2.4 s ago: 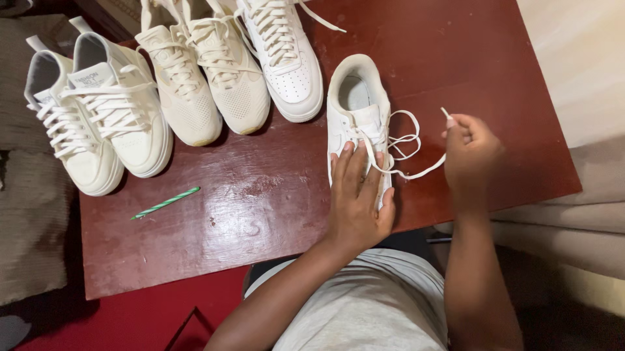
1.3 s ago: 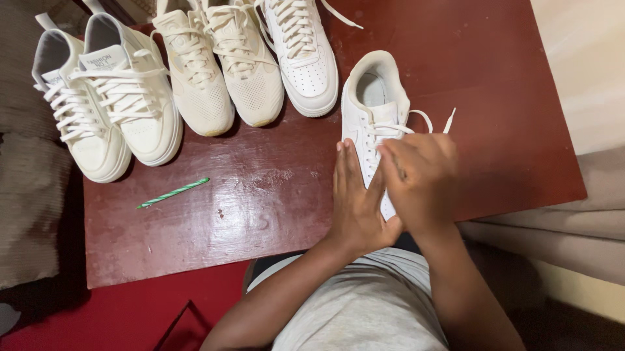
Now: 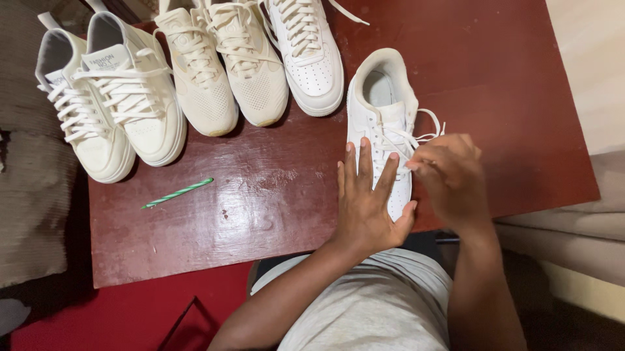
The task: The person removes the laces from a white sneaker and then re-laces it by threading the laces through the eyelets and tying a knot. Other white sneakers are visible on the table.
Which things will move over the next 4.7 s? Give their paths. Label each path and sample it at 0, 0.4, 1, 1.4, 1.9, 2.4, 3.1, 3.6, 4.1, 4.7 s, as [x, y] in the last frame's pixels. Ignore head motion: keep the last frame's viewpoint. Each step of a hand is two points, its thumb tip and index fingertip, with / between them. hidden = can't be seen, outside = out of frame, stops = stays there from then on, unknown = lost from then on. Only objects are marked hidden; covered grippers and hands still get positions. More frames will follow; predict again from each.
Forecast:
white leather low-top sneaker: [384, 135] [383, 133] [385, 137] [383, 140] [406, 132] [448, 141] [447, 128] [419, 135] [399, 144] [406, 152]
white flat shoelace: [410, 139] [402, 140] [411, 138] [409, 145] [438, 138] [447, 142] [385, 161] [411, 151] [414, 146] [419, 154]
left hand: [411, 207]/[395, 153] [409, 212]/[392, 155] [409, 208]/[391, 154] [380, 191]/[380, 154] [422, 97]/[404, 98] [391, 138]/[396, 138] [373, 195]/[388, 155] [391, 165]/[392, 153] [388, 179]/[383, 143] [377, 179]/[400, 157]
right hand: [412, 163]/[416, 163] [382, 160]/[401, 144] [380, 169]/[380, 165] [396, 180]/[406, 168] [383, 212]/[452, 149] [525, 170]/[575, 116] [385, 210]/[388, 208] [409, 186]/[406, 183] [411, 177]/[406, 172] [432, 194]/[425, 186]

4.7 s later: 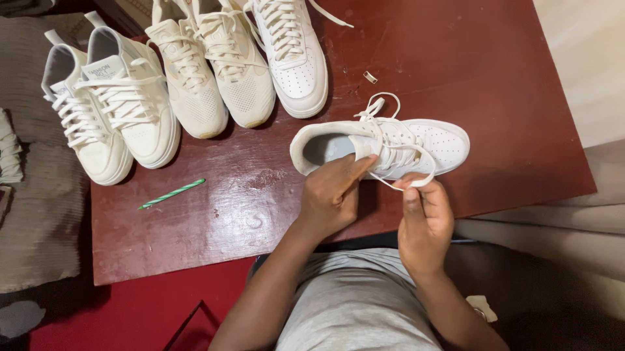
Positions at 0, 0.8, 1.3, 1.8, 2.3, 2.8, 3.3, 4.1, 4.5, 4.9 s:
white leather low-top sneaker: [381, 149] [380, 151] [378, 150] [378, 152] [380, 151] [379, 152] [379, 150] [369, 172] [378, 159] [372, 152]
white flat shoelace: [395, 151] [388, 152] [385, 152] [381, 168] [381, 160] [380, 162] [380, 160] [372, 187] [385, 175] [347, 166]
left hand: [354, 177]/[372, 154] [357, 177]/[368, 148] [358, 178]/[367, 150] [357, 177]/[366, 147] [360, 179]/[368, 147] [362, 180]/[361, 163] [359, 179]/[360, 167] [366, 170]/[397, 149] [383, 156]/[417, 132] [381, 195]/[377, 179]
right hand: [409, 190]/[403, 183] [367, 188]/[373, 184] [368, 191]/[374, 188] [364, 224]/[372, 223] [367, 187]/[368, 194] [369, 211]/[369, 209] [367, 204]/[366, 212] [384, 207]/[405, 164] [370, 196]/[400, 163] [410, 179]/[422, 170]

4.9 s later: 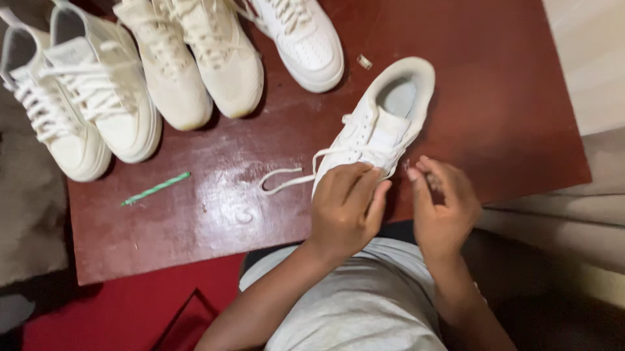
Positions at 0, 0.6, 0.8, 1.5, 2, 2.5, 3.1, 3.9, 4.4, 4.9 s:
white flat shoelace: [347, 156] [353, 152] [353, 154] [361, 154] [366, 152] [372, 153] [371, 154] [377, 157] [380, 161] [381, 162]
left hand: [382, 187]/[378, 171] [385, 200]/[388, 173] [386, 198]/[389, 169] [385, 197]/[389, 168] [387, 201]/[388, 178] [385, 198]/[390, 170] [388, 206]/[385, 169] [384, 202]/[387, 177] stops
right hand: [412, 170]/[425, 161] [403, 161]/[402, 155] [404, 163]/[406, 157] [412, 154]/[408, 166] [398, 190]/[395, 194] [408, 154]/[408, 172] [383, 215]/[389, 220] [401, 163]/[400, 173] [396, 200]/[403, 207] [393, 202]/[404, 214]

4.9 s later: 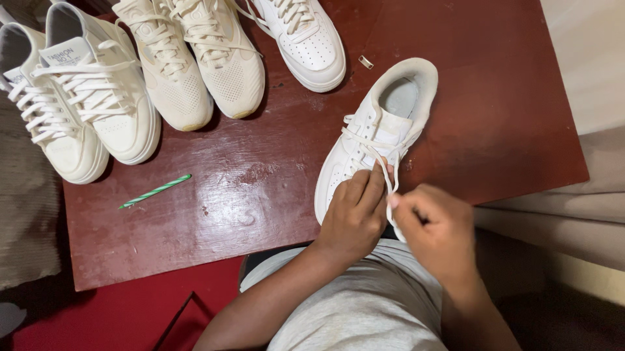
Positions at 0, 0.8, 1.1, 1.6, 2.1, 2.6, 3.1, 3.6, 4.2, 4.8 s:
white flat shoelace: [379, 161] [379, 159] [379, 160] [379, 162] [381, 161] [391, 172] [386, 167] [386, 166] [384, 164] [404, 181]
right hand: [392, 200]/[403, 212] [391, 193]/[400, 197] [378, 217]/[390, 222] [391, 159]/[401, 180] [389, 189]/[394, 195] [402, 155]/[415, 172] [394, 163]/[401, 170] [393, 159]/[404, 164] [394, 167]/[401, 174] [460, 111]/[465, 121]

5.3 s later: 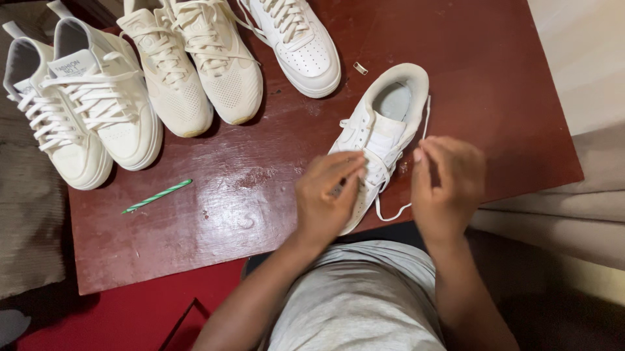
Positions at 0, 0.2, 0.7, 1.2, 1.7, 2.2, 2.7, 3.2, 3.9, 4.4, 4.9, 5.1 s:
white leather low-top sneaker: [374, 146] [374, 146] [372, 154] [388, 136] [352, 161] [344, 156] stops
white flat shoelace: [386, 175] [386, 175] [386, 175] [412, 153] [377, 136] [364, 134] [367, 134] [370, 139] [364, 140] stops
left hand: [363, 170]/[366, 157] [357, 141]/[367, 122] [385, 140]/[386, 126] [399, 136]/[377, 123] [349, 142]/[335, 147] [349, 178]/[338, 164] [357, 185]/[342, 167] [367, 184]/[347, 167] [364, 182]/[344, 167] [366, 185]/[333, 168] stops
right hand: [416, 151]/[422, 145] [351, 210]/[365, 199] [312, 233]/[351, 196] [397, 211]/[424, 178] [422, 181]/[414, 157] [360, 182]/[365, 172] [361, 174]/[366, 173] [385, 166]/[386, 166] [379, 183]/[372, 177] [373, 189]/[376, 171] [376, 188]/[371, 186] [392, 188]/[390, 189]

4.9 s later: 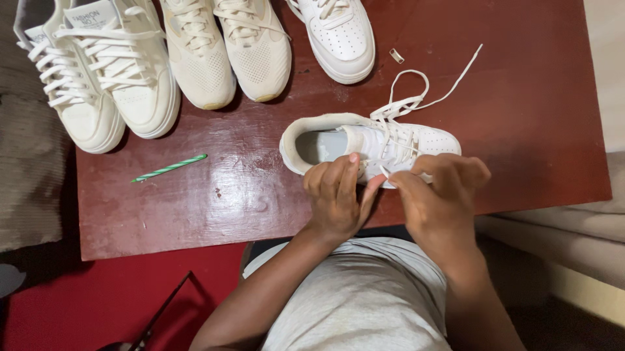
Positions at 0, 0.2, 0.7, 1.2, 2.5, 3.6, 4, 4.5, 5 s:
white flat shoelace: [396, 132] [395, 134] [398, 131] [398, 135] [409, 138] [400, 135] [401, 147] [401, 138] [400, 148]
right hand: [397, 182]/[393, 180] [415, 184]/[413, 185] [383, 183]/[387, 168] [420, 175]/[418, 177] [447, 169]/[458, 175] [384, 172]/[388, 172] [419, 202]/[426, 202] [381, 177]/[388, 167] [411, 197]/[418, 200]

